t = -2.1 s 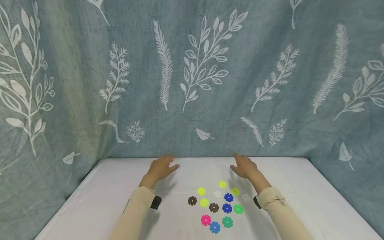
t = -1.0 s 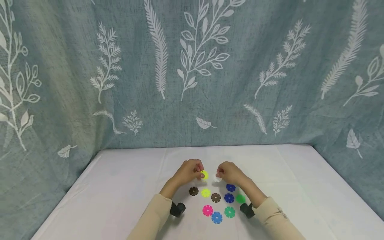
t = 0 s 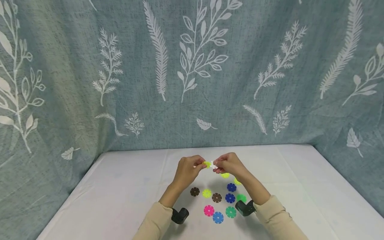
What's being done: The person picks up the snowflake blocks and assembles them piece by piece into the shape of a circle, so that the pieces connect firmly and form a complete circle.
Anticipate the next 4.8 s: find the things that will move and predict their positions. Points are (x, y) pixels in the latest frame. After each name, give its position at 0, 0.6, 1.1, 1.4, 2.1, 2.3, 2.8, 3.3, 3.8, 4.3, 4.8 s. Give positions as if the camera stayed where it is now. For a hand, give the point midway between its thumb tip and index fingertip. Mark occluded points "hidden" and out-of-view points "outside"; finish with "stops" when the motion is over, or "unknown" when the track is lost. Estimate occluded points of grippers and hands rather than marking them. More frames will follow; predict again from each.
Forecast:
yellow snowflake block: (207, 164) (195, 167) (181, 168) (183, 167) (189, 166) (190, 166) (191, 168) (188, 167) (185, 178) hidden hidden
white snowflake block: (214, 165) (201, 166) (186, 165) (188, 162) (194, 162) (194, 163) (195, 164) (192, 163) (183, 168) (184, 168) (188, 169)
brown snowflake block: (194, 191) (194, 191) (194, 191) (193, 191) (202, 163) (201, 162) (200, 163) (198, 162) (193, 163) (194, 165) (197, 167)
yellow snowflake block: (206, 193) (206, 193) (206, 193) (206, 193) (206, 193) (206, 193) (206, 193) (206, 193) (204, 192) (206, 189) (206, 167)
left hand: (199, 163) (195, 165) (181, 165) (182, 162) (188, 162) (189, 162) (190, 165) (190, 162) (186, 165) (186, 166) (190, 167)
right hand: (207, 162) (194, 163) (190, 186) (186, 191) (194, 161) (194, 161) (194, 161) (191, 158) (196, 187) (197, 183) (199, 163)

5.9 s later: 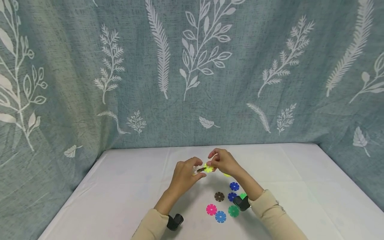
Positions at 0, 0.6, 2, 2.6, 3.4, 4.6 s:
yellow snowflake block: hidden hidden (194, 188) (195, 189) (198, 192) (202, 191)
white snowflake block: (196, 170) hidden hidden hidden (195, 186) (200, 186)
brown snowflake block: (201, 170) (193, 170) hidden hidden hidden (199, 179)
yellow snowflake block: (209, 169) (199, 167) (202, 168) (201, 168) (197, 168) (198, 167)
brown snowflake block: (219, 197) (219, 197) (210, 166) (208, 167) (205, 165) (206, 163)
yellow snowflake block: (227, 175) hidden hidden hidden (228, 174) (214, 161)
right hand: (200, 160) (207, 181) (201, 166) (200, 165) (219, 166) (206, 157)

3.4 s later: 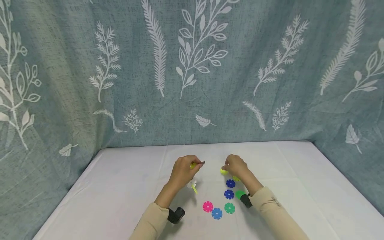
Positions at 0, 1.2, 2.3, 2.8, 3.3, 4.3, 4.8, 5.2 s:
yellow snowflake block: (195, 189) (199, 188) (198, 195) (193, 191) (195, 193) (202, 196) (206, 198) (209, 202)
white snowflake block: (191, 183) (196, 183) (194, 188) (188, 186) (190, 187) (196, 191) (200, 193) (202, 200)
brown snowflake block: hidden (195, 177) (194, 182) (187, 181) (190, 182) (195, 186) (198, 187) (199, 193)
yellow snowflake block: (193, 165) (194, 165) hidden hidden hidden hidden (199, 180) (197, 186)
brown snowflake block: (201, 163) (202, 161) (199, 164) (192, 163) (194, 164) hidden hidden hidden
yellow snowflake block: (224, 171) (210, 158) (205, 163) (197, 160) (199, 161) (206, 163) (204, 165) (201, 169)
pink snowflake block: (208, 207) (208, 207) (208, 207) (207, 207) (209, 191) (211, 162) (210, 163) (206, 167)
right hand: (215, 164) (203, 155) (198, 157) (202, 193) unknown

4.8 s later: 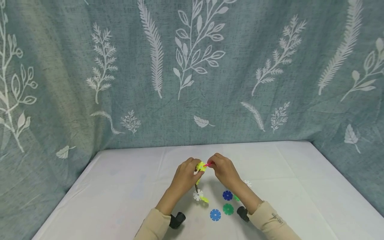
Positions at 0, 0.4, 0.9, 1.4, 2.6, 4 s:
yellow snowflake block: (205, 199) (207, 204) (202, 202) (203, 202) (207, 210) (209, 211)
white snowflake block: (198, 195) (200, 202) (195, 200) (197, 201) (200, 207) (202, 209)
brown snowflake block: (196, 188) (197, 194) (191, 194) (194, 194) (197, 199) (197, 202)
yellow snowflake block: (197, 181) (195, 188) (189, 187) (191, 188) (196, 193) (193, 196)
yellow snowflake block: (202, 167) (199, 170) (191, 171) (191, 170) (198, 176) hidden
pink snowflake block: (208, 165) (204, 168) (199, 168) (199, 168) (205, 172) (200, 175)
light blue snowflake block: (215, 215) (215, 215) (214, 215) hidden (212, 170) (205, 171)
right hand: (201, 163) (201, 166) (207, 210) unknown

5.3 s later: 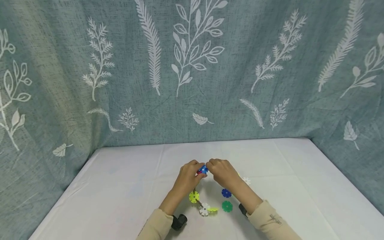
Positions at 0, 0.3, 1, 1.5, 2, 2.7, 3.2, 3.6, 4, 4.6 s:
yellow snowflake block: (212, 209) (216, 206) (217, 206) (218, 205) (220, 205) (220, 204) (219, 206) (218, 206) (220, 204) (223, 203)
white snowflake block: (205, 209) (208, 208) (210, 208) (210, 208) (213, 209) (214, 208) (211, 211) (212, 211) (213, 209) (216, 209)
brown snowflake block: (199, 203) (202, 204) (203, 206) (204, 206) (206, 206) (207, 206) (204, 208) (204, 208) (206, 208) (209, 208)
yellow snowflake block: (194, 197) (195, 198) (197, 202) (197, 202) (199, 202) (199, 202) (198, 205) (197, 205) (198, 206) (201, 206)
brown snowflake block: (194, 190) (194, 190) (194, 194) (194, 194) (196, 195) (196, 195) (194, 197) stops
yellow snowflake block: hidden (197, 185) (193, 187) (193, 188) (194, 188) (195, 188) (193, 191) stops
dark blue snowflake block: (206, 167) (207, 168) (200, 170) stops
dark blue snowflake block: (226, 193) (226, 193) (226, 193) (226, 193) (213, 168) (211, 168) (210, 170) (205, 168) stops
yellow snowflake block: (235, 175) (235, 175) (235, 175) (235, 175) (235, 175) (235, 175) (235, 175) (235, 175) (233, 173) (214, 168)
right hand: (204, 166) (200, 167) (213, 183) (213, 190) (204, 163) (203, 163) (203, 163) (222, 166) (222, 172) (207, 166)

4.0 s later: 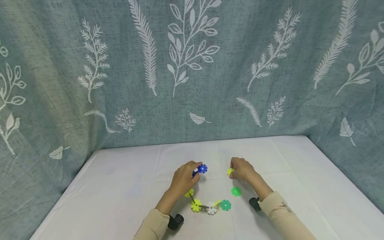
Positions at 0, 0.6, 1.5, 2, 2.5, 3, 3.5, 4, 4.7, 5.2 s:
yellow snowflake block: (218, 203) (221, 202) (224, 201) (227, 199) (226, 198) (226, 196) (227, 198) (226, 196) (223, 191) (222, 189)
white snowflake block: (211, 208) (215, 208) (218, 208) (223, 206) (223, 205) (223, 204) (223, 206) (223, 205) (222, 199) (221, 197)
brown snowflake block: (204, 207) (207, 208) (211, 209) (216, 208) (216, 207) (216, 206) (216, 208) (217, 208) (215, 204) (215, 202)
yellow snowflake block: (196, 205) (200, 205) (203, 207) (207, 209) (208, 209) (208, 210) (208, 210) (210, 210) (208, 208) (209, 206)
brown snowflake block: (192, 199) (195, 198) (198, 201) (201, 204) stops
yellow snowflake block: (190, 193) (191, 192) (193, 195) (196, 197) (196, 200) (196, 202) stops
dark blue snowflake block: (203, 169) (203, 167) (203, 168) (203, 170) (200, 172) (197, 171) (196, 171) (196, 171) (191, 171) (192, 172)
yellow snowflake block: (230, 172) (212, 168) (210, 168) (210, 169) (207, 169) (205, 170) (205, 170) (205, 171) (196, 168) (194, 168)
white snowflake block: hidden hidden hidden hidden (243, 181) (234, 176) (211, 169) (211, 170) (201, 165) (200, 166)
light green snowflake block: (236, 191) (236, 191) (236, 191) (236, 191) (236, 191) (236, 191) (236, 191) (236, 191) (235, 191) (217, 167)
right hand: (220, 171) (205, 166) (203, 167) (203, 166) (233, 174) (224, 171) (205, 163) (203, 164) (226, 188) (209, 168)

